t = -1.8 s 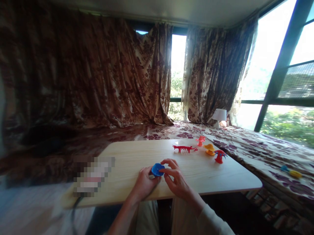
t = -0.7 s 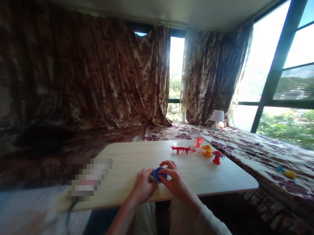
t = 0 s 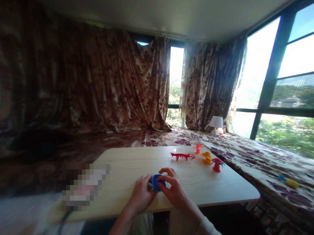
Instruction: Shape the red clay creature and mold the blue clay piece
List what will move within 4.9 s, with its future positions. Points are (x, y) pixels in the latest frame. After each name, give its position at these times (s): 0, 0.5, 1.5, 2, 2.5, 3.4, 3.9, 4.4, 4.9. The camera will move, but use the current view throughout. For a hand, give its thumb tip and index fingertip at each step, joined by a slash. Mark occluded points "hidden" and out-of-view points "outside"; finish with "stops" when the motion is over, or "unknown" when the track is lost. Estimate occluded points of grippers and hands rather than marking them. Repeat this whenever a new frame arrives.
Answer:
left hand: (157, 188)/(159, 180) (156, 186)/(159, 181) (157, 189)/(158, 189) (158, 189)/(157, 190) (159, 191)/(159, 189) (162, 187)/(162, 180) stops
right hand: (160, 183)/(155, 182) (164, 174)/(160, 172) (160, 179)/(159, 182) (160, 178)/(158, 179) (160, 177)/(159, 180) (162, 175)/(161, 178) stops

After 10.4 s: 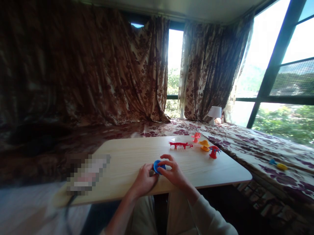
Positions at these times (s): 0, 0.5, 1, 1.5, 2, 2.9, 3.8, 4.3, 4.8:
right hand: (158, 169)/(157, 167) (159, 168)/(158, 168) (159, 167)/(159, 166) (159, 166)/(159, 167) (160, 165)/(159, 163) (160, 167)/(159, 166) (161, 162)/(159, 162) (161, 163)/(160, 159) (162, 160)/(160, 158)

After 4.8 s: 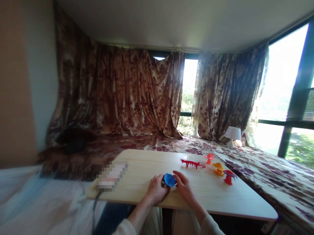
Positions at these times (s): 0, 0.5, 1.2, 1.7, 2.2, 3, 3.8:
right hand: (174, 174)/(172, 173) (171, 176)/(170, 173) (170, 176)/(170, 172) (171, 175)/(170, 172) (171, 175)/(170, 172) (170, 183)/(167, 182) (170, 182)/(167, 179)

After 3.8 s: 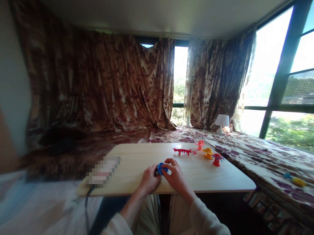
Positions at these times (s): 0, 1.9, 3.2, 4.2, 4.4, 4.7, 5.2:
left hand: (163, 171)/(163, 165) (162, 176)/(165, 169) (162, 175)/(165, 168) (166, 176)/(168, 170) (165, 177)/(168, 171) (165, 174)/(167, 168) (160, 166)/(161, 165)
right hand: (163, 171)/(160, 168) (163, 166)/(163, 163) (163, 166)/(163, 163) (167, 164)/(164, 170) (165, 166)/(164, 169) (168, 161)/(164, 167) (164, 166)/(164, 166)

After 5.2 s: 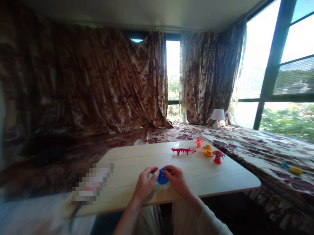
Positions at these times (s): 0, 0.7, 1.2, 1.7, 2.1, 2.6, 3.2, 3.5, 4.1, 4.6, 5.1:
left hand: (158, 171)/(159, 169) (161, 173)/(162, 175) (161, 174)/(163, 174) (160, 172)/(161, 174) (162, 171)/(162, 171) (163, 173)/(162, 168) (161, 171)/(161, 169) (160, 173)/(164, 177) (160, 171)/(159, 167) (161, 172)/(160, 173) (162, 172)/(162, 173)

